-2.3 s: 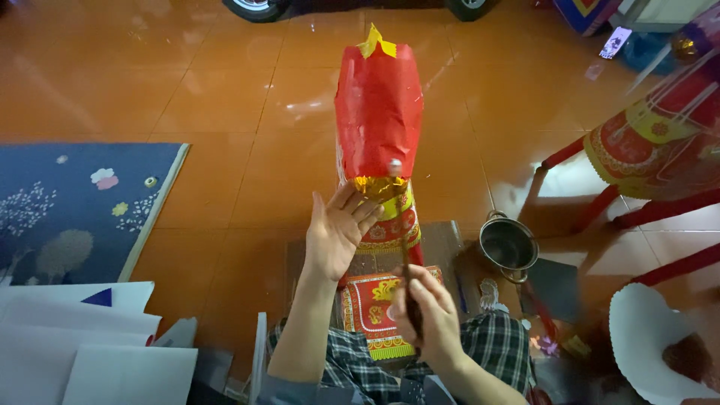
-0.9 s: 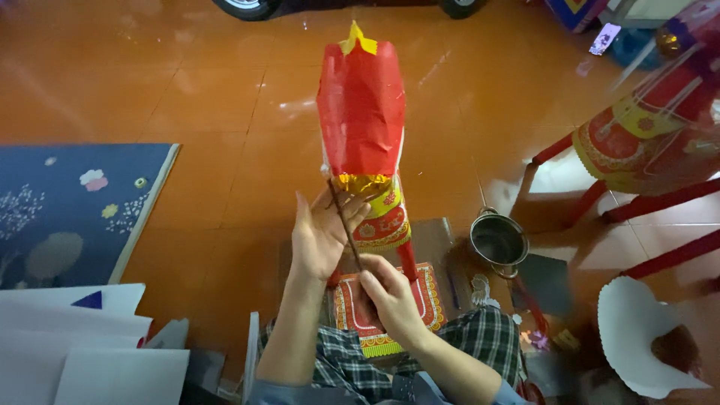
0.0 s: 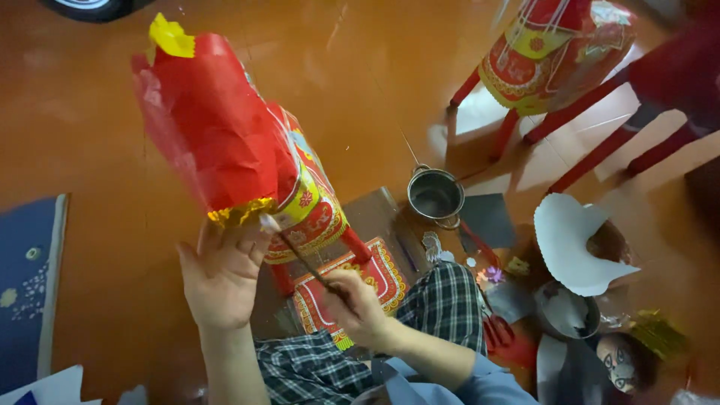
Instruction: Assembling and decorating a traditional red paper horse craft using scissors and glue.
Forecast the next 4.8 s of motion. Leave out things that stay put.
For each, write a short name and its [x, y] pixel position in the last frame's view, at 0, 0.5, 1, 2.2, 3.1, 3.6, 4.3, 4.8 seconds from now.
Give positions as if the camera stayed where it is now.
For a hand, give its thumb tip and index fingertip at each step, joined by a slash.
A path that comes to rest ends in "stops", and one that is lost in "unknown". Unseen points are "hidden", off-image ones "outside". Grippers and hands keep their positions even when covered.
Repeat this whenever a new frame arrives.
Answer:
red paper horse: [248, 174] [246, 188] [246, 188] [277, 186] [325, 147] [325, 151] [281, 189] [281, 189]
long wooden glue brush: [306, 264] [435, 207] [420, 218] [328, 164] [135, 152] [114, 141] [363, 198] [433, 213]
left hand: [181, 245]/[219, 212] [254, 335]/[249, 323] [287, 296]/[273, 286] [287, 265]/[277, 260] [286, 282]/[279, 271] [288, 280]/[280, 268] [226, 242]/[221, 234] [249, 183]/[216, 158]
right hand: [330, 289]/[328, 278] [448, 222]/[445, 214] [420, 231]/[420, 223] [345, 176]/[340, 175] [135, 137]/[129, 134] [105, 113]/[115, 117] [433, 226]/[429, 211] [427, 218]/[439, 211]

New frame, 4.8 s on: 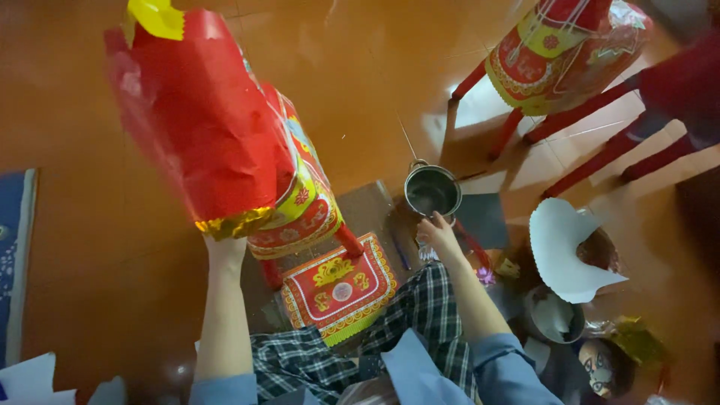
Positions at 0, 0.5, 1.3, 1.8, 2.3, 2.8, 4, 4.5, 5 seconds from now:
folded blue paper sheet: hidden hidden hidden hidden hidden hidden outside [72, 387] [231, 354]
left hand: [236, 187]/[199, 157] [177, 277]/[144, 268] outside outside outside outside outside/[0, 397] unknown
right hand: [421, 221]/[434, 213] [457, 255]/[454, 248] [412, 262]/[413, 264] [412, 265]/[409, 266] [414, 263]/[413, 264] [353, 323]/[337, 303] outside outside [277, 365]/[262, 344]

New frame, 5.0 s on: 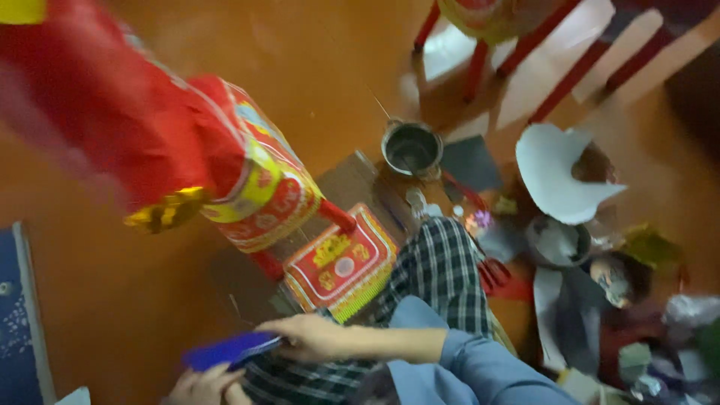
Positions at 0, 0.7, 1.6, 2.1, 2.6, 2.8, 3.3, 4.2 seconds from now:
folded blue paper sheet: [231, 351] [314, 283] [313, 251] [325, 246] [354, 250] [366, 250] [342, 244] [117, 348]
black-handled scissors: hidden [543, 347] [543, 347] [542, 343] [540, 339] [545, 340] [523, 312] [278, 380]
left hand: [238, 378]/[246, 364] [314, 318]/[299, 298] [349, 299]/[339, 288] [349, 300]/[339, 289] [364, 306]/[363, 311] [376, 304]/[372, 303] [361, 301]/[352, 290] [203, 363]/[203, 356]
right hand: [276, 352]/[256, 335] [340, 280]/[332, 266] [368, 283]/[367, 282] [526, 346]/[522, 333] [538, 361]/[539, 355] [541, 372]/[547, 350] [501, 317]/[504, 306] [314, 394]/[296, 353]

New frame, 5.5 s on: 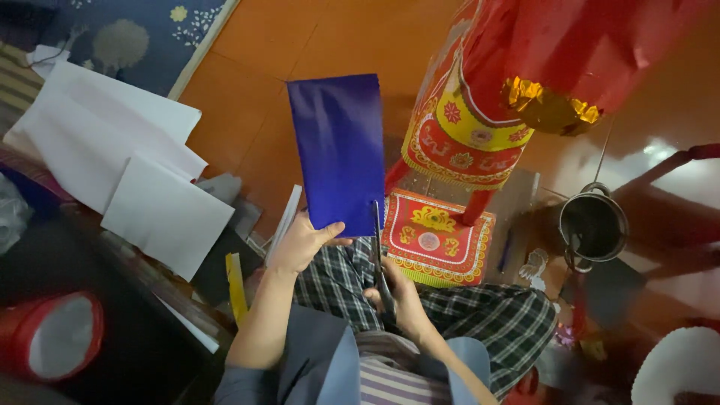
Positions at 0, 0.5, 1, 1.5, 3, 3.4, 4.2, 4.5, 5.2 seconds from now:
folded blue paper sheet: [339, 155] [359, 182] [376, 207] [389, 224] [417, 260] [413, 255] [502, 281] outside outside
black-handled scissors: [379, 264] [387, 267] [407, 265] [427, 262] [486, 276] [484, 274] [542, 312] outside outside
long blue serrated paper strip: hidden hidden hidden hidden hidden hidden [444, 251] [433, 253] [429, 252]
left hand: [345, 224]/[344, 203] [353, 245]/[358, 229] [367, 265]/[369, 242] [370, 276]/[374, 261] [391, 305]/[398, 288] [390, 302]/[395, 285] [422, 313]/[430, 302] [398, 274]/[401, 265] [400, 269]/[405, 261]
right hand: [363, 292]/[369, 253] [368, 291]/[370, 257] [384, 289]/[385, 255] [400, 285]/[403, 245] [454, 283]/[454, 263] [447, 275]/[455, 265] [504, 324]/[533, 305] outside outside

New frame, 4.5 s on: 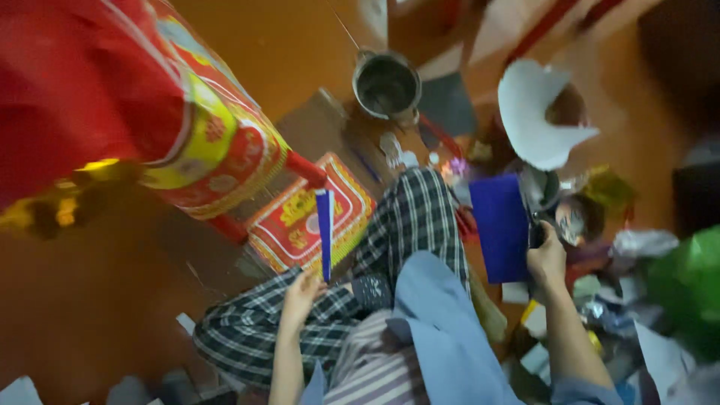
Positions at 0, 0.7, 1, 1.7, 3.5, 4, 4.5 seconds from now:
folded blue paper sheet: [501, 227] [509, 261] [504, 249] [504, 249] hidden hidden hidden
black-handled scissors: [533, 219] [490, 263] [489, 261] hidden hidden hidden hidden
long blue serrated paper strip: [325, 234] [325, 233] [326, 222] [311, 242] [283, 285] hidden hidden
folded blue-and-white paper strips: hidden hidden hidden hidden [178, 338] [67, 354] [137, 360]
left hand: [321, 280]/[318, 269] [321, 271]/[318, 260] [335, 249]/[315, 240] [322, 259]/[319, 253] [184, 335]/[184, 332] [89, 366]/[95, 356] [237, 304]/[232, 295]
right hand: [531, 247]/[537, 222] [486, 289]/[496, 267] [483, 269]/[488, 255] [399, 373]/[344, 369] [361, 234]/[362, 230] unknown

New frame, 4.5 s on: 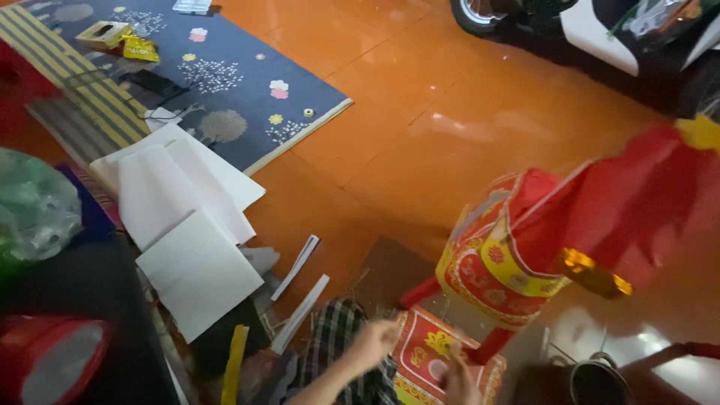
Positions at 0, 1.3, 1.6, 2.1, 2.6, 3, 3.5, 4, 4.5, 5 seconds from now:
red paper horse: [540, 236] [540, 236] [540, 236] [540, 236] [540, 236] [540, 236] [545, 233] [563, 237] [571, 240] [571, 244]
long blue serrated paper strip: hidden [581, 300] [622, 276] [627, 281] [561, 251] [535, 245] [531, 244] [552, 254] [566, 258] [570, 258]
left hand: [397, 339]/[402, 332] [439, 202]/[438, 209] [455, 166]/[455, 161] [467, 178]/[460, 190] [491, 196]/[483, 198] [531, 202]/[529, 201] [524, 204]/[523, 202] [542, 206]/[539, 209] [557, 201]/[552, 203] [546, 200]/[543, 201]
right hand: [457, 345]/[437, 367] outside outside outside [674, 316]/[670, 320] [617, 249]/[612, 250] [600, 239]/[596, 240] [612, 239]/[619, 235] [597, 259]/[604, 245] [617, 261]/[609, 258]

